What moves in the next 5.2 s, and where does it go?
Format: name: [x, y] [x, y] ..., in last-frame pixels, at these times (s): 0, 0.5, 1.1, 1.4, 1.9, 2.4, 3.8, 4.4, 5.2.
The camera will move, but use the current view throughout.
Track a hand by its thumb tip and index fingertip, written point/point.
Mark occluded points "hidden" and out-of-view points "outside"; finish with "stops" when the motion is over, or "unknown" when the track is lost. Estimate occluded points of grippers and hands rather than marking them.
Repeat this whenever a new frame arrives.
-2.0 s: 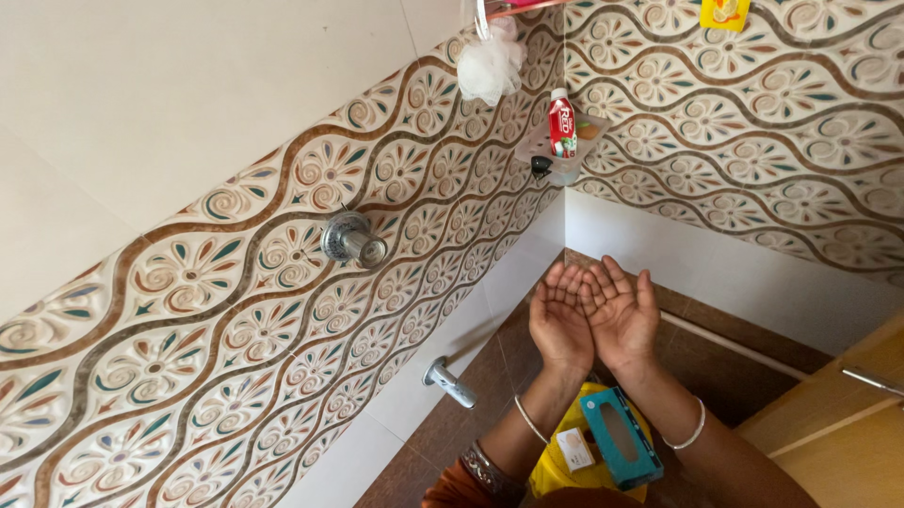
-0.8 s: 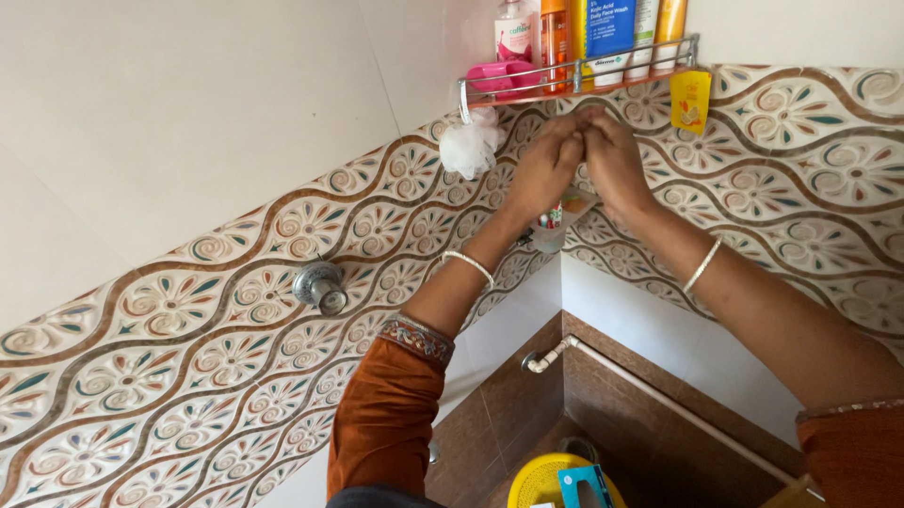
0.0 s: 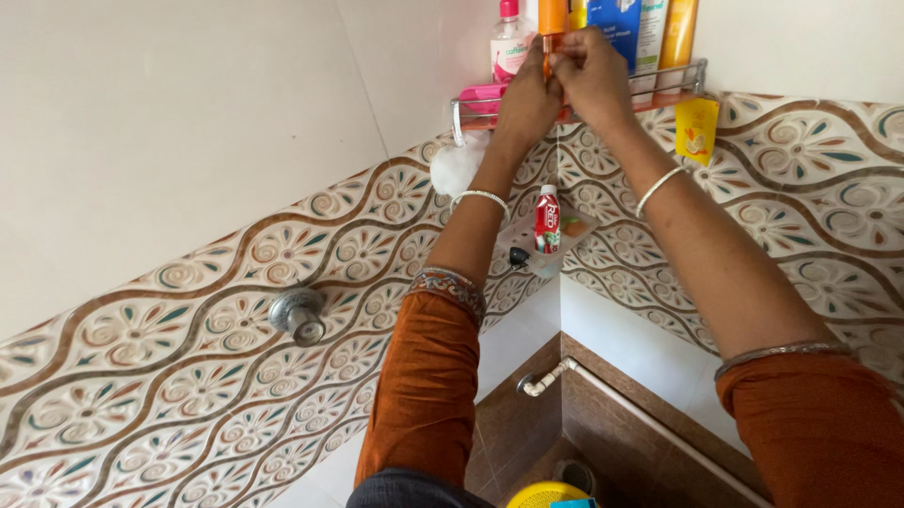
orange bottle with orange cap: [552, 31] [553, 36] [548, 45] [550, 38] [559, 35] [585, 36] [543, 334] [546, 445] outside
left hand: [555, 78]/[534, 37] [544, 67]/[513, 31] [544, 75]/[515, 44] [545, 71]/[531, 44] [549, 78]/[536, 40] [566, 90]/[549, 52] [547, 352]/[532, 320] [551, 469]/[539, 443] outside
right hand: [555, 54]/[568, 42] [540, 60]/[568, 34] [540, 67]/[570, 46] [540, 64]/[557, 60] [541, 65]/[562, 54] [555, 62]/[573, 51] [533, 344]/[544, 323] [537, 459]/[544, 447] outside/[547, 504]

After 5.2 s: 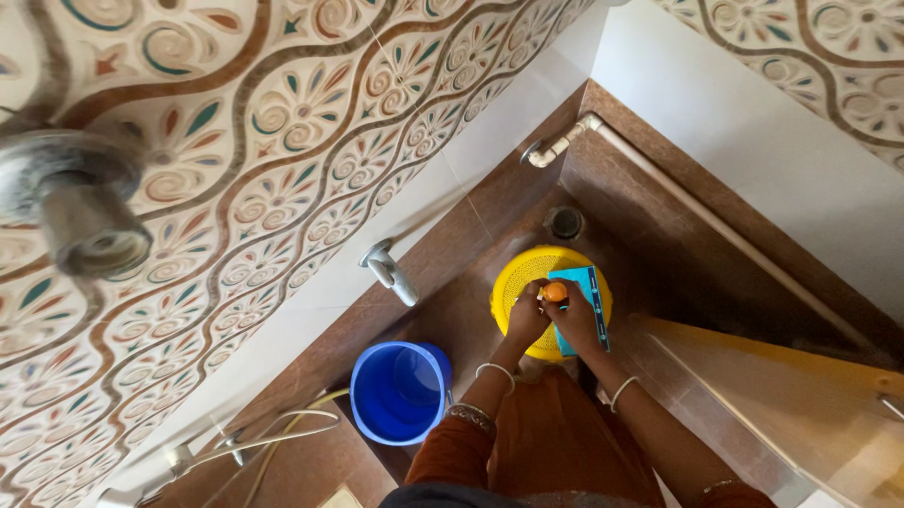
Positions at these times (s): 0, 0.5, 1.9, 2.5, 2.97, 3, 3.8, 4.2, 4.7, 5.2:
orange bottle with orange cap: [554, 294] [541, 296] [541, 294] [548, 326] [561, 387] [561, 387] hidden hidden hidden hidden
left hand: [552, 305]/[547, 283] [538, 304]/[536, 285] [537, 303]/[536, 282] [554, 290]/[551, 265] [614, 268]/[622, 197] [621, 271]/[638, 189] unknown
right hand: [544, 300]/[554, 281] [535, 300]/[539, 283] [533, 299]/[542, 277] [543, 281]/[546, 254] [587, 218]/[578, 183] [594, 216]/[583, 173] unknown

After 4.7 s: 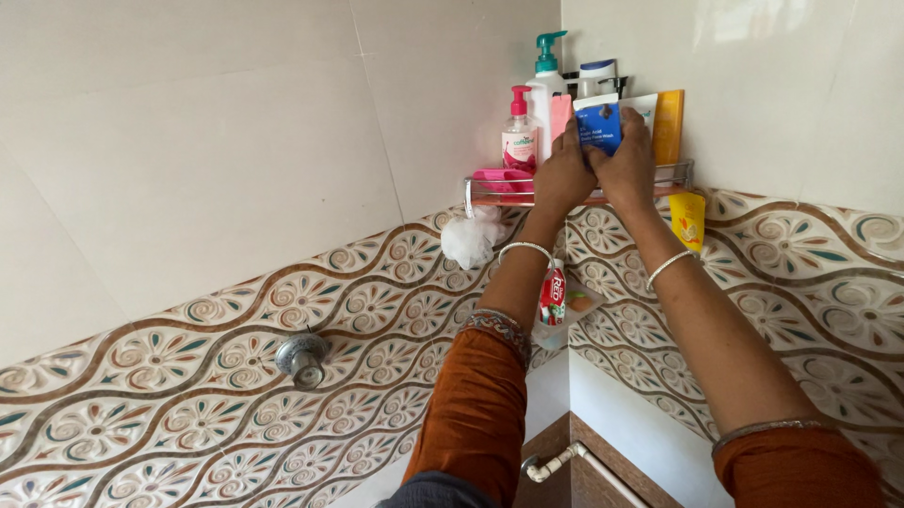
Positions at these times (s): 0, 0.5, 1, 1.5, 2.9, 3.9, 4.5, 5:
blue and white face wash tube: [599, 134] [594, 135] [597, 132] [593, 130] [600, 139] [598, 128] [559, 309] [545, 446]
left hand: [591, 155]/[569, 117] [581, 156]/[568, 128] [580, 153]/[570, 146] [575, 148]/[565, 142] [579, 149]/[573, 145] [581, 131]/[581, 126] [540, 316]/[544, 312] [536, 457]/[536, 461]
right hand: [591, 148]/[628, 108] [602, 153]/[606, 137] [599, 147]/[608, 136] [595, 156]/[602, 146] [609, 143]/[619, 133] [611, 126]/[611, 117] [566, 313]/[567, 310] [553, 459]/[557, 454]

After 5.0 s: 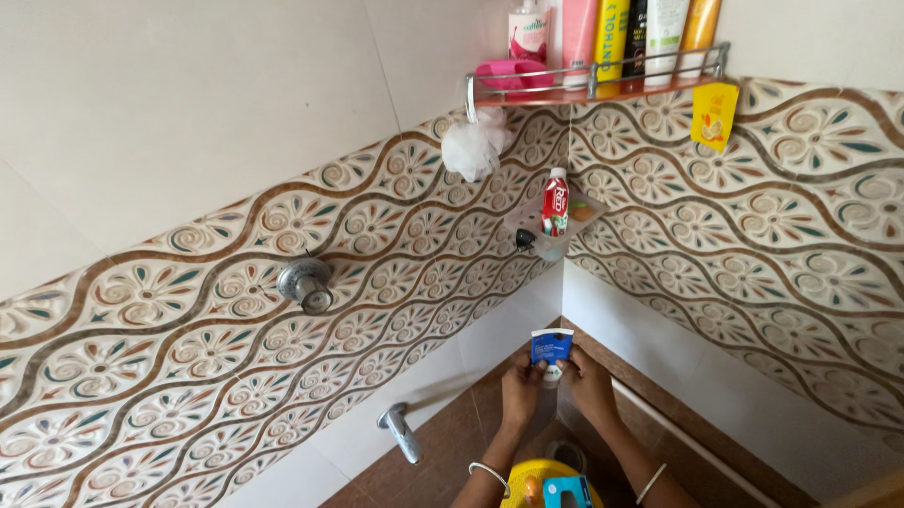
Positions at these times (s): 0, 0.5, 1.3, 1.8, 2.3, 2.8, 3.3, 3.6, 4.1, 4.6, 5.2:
blue and white face wash tube: [551, 351] [554, 405] [550, 459] [544, 491] [530, 488] [522, 475] [516, 477] [522, 479] hidden hidden hidden
left hand: [544, 362]/[544, 365] [546, 412]/[541, 421] [545, 463]/[546, 461] [540, 489]/[539, 483] [526, 493]/[527, 489] [516, 488]/[519, 482] [516, 494]/[520, 484] [519, 500]/[521, 484] [524, 496]/[523, 480] [548, 427]/[545, 411] [601, 231]/[596, 205]
right hand: [560, 362]/[563, 358] [562, 411]/[566, 407] [558, 463]/[560, 454] [549, 484]/[548, 477] [537, 490]/[531, 480] [526, 502]/[524, 478] [520, 505]/[520, 478] [520, 507]/[520, 480] [520, 496]/[513, 472] [541, 415]/[535, 394] [586, 213]/[588, 195]

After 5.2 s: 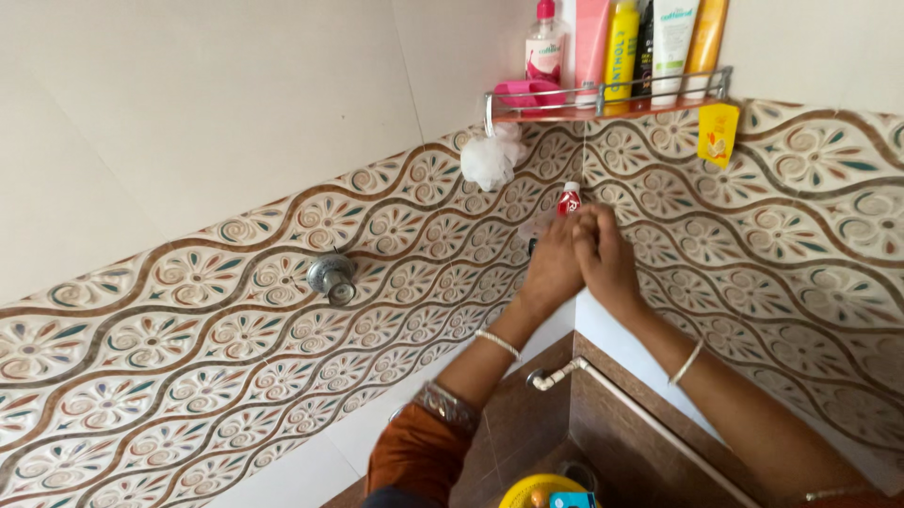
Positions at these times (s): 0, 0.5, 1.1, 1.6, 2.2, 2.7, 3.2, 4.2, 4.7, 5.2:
pink silicone scrubber: [528, 95] [528, 95] [528, 95] [547, 72] [545, 79] [547, 75] [546, 73] [558, 44] [570, 38] [578, 142]
left hand: [594, 246]/[590, 222] [584, 106]/[578, 66] [560, 108]/[557, 60] [534, 96]/[544, 66] [526, 87]/[535, 67] [529, 81]/[531, 70] [523, 80]/[521, 68] [542, 51]/[540, 38] [553, 59]/[552, 41] [562, 162]/[565, 148]
right hand: [580, 229]/[583, 213] [573, 81]/[571, 68] [565, 81]/[565, 64] [548, 82]/[557, 82] [553, 75]/[553, 76] [551, 78]/[552, 68] [549, 78]/[554, 70] [564, 68]/[581, 28] [573, 64]/[581, 37] [587, 170]/[593, 147]

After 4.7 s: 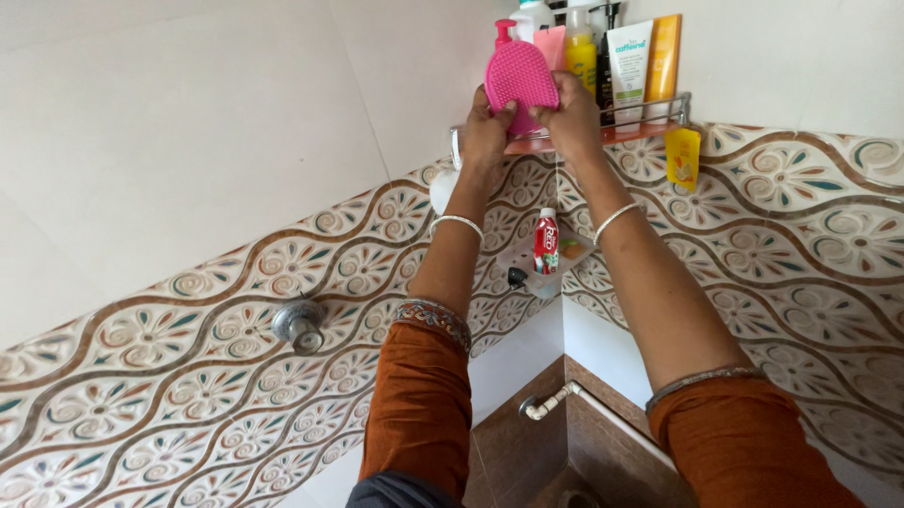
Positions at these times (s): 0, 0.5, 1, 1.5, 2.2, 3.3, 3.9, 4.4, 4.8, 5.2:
pink silicone scrubber: [521, 85] [540, 189] [545, 290] [547, 364] [546, 424] [557, 493] outside outside outside outside
left hand: [512, 102]/[510, 83] [528, 206]/[530, 192] [531, 299]/[533, 284] [533, 372]/[537, 359] [536, 433]/[538, 423] [547, 502]/[549, 498] outside outside outside outside
right hand: [532, 106]/[538, 79] [555, 213]/[559, 189] [563, 303]/[564, 287] [571, 372]/[565, 364] [566, 430]/[565, 426] [571, 500]/[570, 496] outside outside outside outside

